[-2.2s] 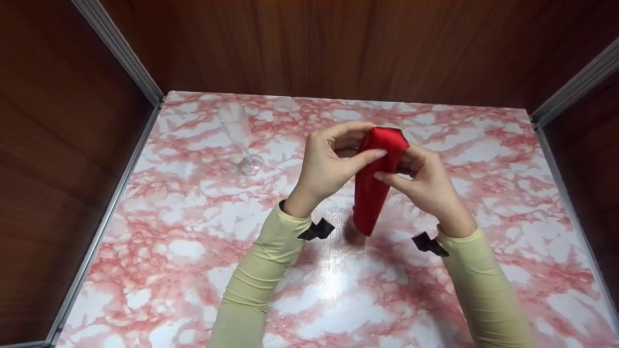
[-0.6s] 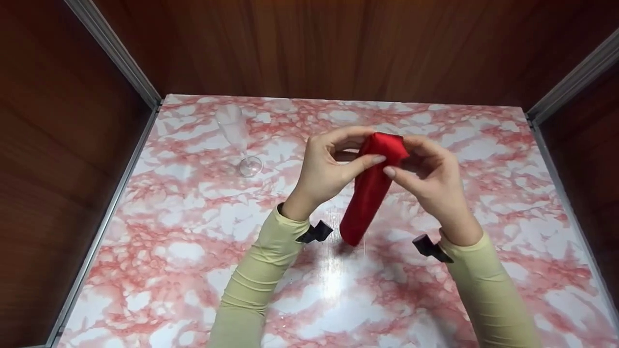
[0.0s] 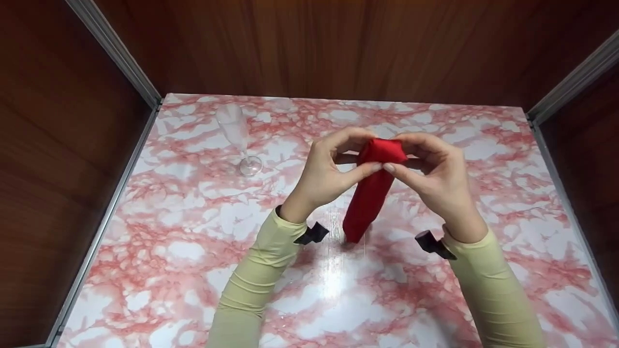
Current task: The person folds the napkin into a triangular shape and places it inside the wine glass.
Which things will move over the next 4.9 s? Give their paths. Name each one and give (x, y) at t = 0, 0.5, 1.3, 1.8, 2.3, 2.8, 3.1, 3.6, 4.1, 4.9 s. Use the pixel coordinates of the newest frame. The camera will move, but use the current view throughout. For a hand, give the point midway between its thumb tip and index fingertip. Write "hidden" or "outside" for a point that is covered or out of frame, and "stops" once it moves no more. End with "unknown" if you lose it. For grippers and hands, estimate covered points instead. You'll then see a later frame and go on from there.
red satin napkin: (372, 186) (371, 187) (375, 188) (375, 181) (375, 176) (375, 180) (373, 180) (363, 186) (362, 181) (358, 174)
left hand: (384, 150) (384, 173) (380, 188) (373, 189) (363, 184) (355, 159) (361, 159) (363, 170) (362, 167) (360, 165)
right hand: (395, 150) (396, 152) (399, 153) (403, 150) (401, 150) (395, 162) (388, 176) (376, 197) (377, 192) (381, 179)

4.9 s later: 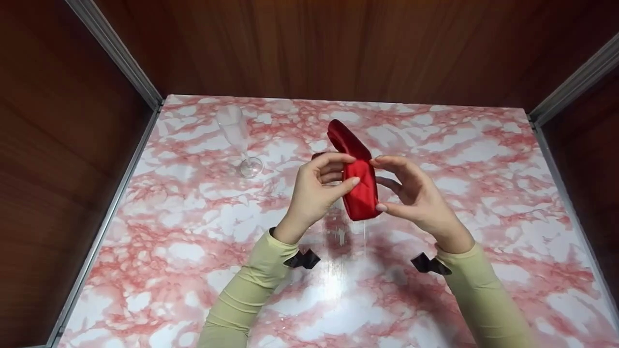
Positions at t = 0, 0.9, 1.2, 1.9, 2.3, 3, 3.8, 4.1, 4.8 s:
red satin napkin: (358, 176) (366, 170) (366, 173) (368, 175) (366, 172) (364, 161) (371, 164) stops
left hand: (360, 167) (369, 172) (370, 174) (366, 168) (356, 154) (360, 156) (368, 157) (368, 156) (374, 192)
right hand: (382, 180) (388, 162) (386, 161) (384, 165) (380, 170) (374, 174) (380, 168) (381, 169) (385, 164)

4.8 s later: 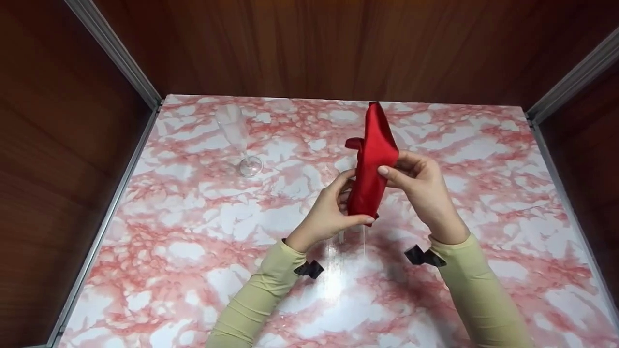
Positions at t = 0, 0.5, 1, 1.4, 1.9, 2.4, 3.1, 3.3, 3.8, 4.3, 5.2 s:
left hand: (373, 190) (377, 192) (379, 199) (378, 200) (373, 199) (374, 199) (369, 194) (363, 193) (338, 196) (291, 185) (241, 157)

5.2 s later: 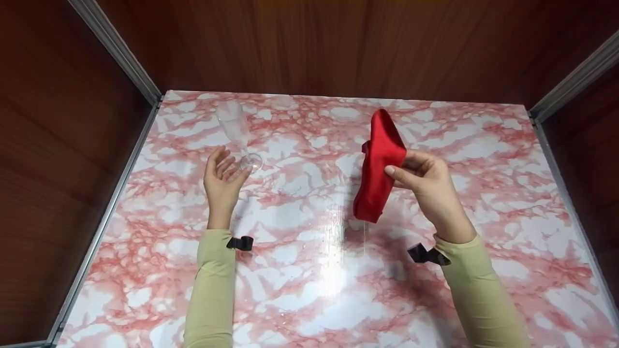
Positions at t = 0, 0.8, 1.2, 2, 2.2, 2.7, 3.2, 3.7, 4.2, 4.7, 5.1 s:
red satin napkin: (380, 164) (381, 164) (381, 164) (382, 163) (381, 163) (382, 163) (388, 162) (397, 161) (408, 162) stops
clear stemmed wine glass: (237, 133) (237, 133) (237, 133) (240, 133) (246, 137) (264, 144) (302, 159) (337, 168) (360, 175) (366, 179) (366, 179)
left hand: (242, 154) (236, 129) (237, 121) (241, 122) (246, 126) (264, 132) (304, 145) (342, 156) (364, 164) (372, 168) (372, 169)
right hand: (391, 162) (392, 163) (391, 162) (393, 162) (392, 162) (394, 161) (401, 161) (409, 160) (420, 159) stops

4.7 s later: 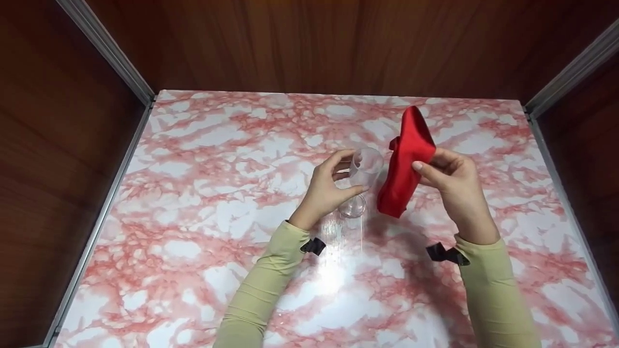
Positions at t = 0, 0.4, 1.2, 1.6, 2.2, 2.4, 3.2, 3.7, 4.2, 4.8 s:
red satin napkin: (407, 160) (409, 159) (418, 146) (421, 133) (407, 116) (404, 109) (389, 98) (382, 101) (379, 105) (383, 112)
left hand: (367, 166) (368, 168) (375, 155) (389, 141) (403, 122) (398, 112) (380, 108) (375, 106) (371, 106) (376, 112)
right hand: (419, 158) (420, 157) (430, 145) (435, 132) (421, 118) (417, 114) (400, 114) (383, 136) (379, 144) (378, 144)

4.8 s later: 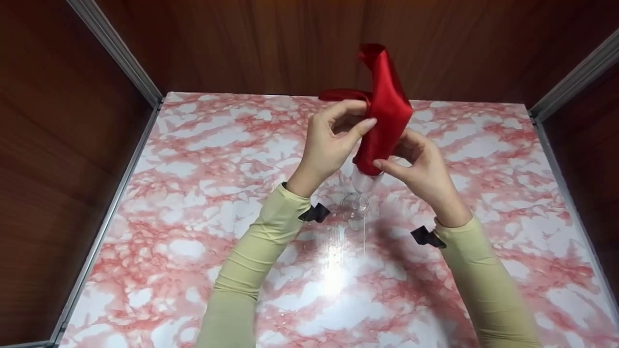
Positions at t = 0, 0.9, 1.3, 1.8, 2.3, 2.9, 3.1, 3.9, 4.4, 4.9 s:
red satin napkin: (385, 114) (388, 119) (388, 125) (382, 132) (384, 133) (384, 127) (383, 128) (383, 130) stops
left hand: (378, 114) (383, 120) (382, 131) (377, 139) (383, 133) (383, 119) (383, 122) (382, 122) (379, 126) (376, 143)
right hand: (381, 146) (391, 135) (397, 134) (391, 141) (398, 132) (397, 130) (396, 132) (384, 142) (383, 148) (388, 137)

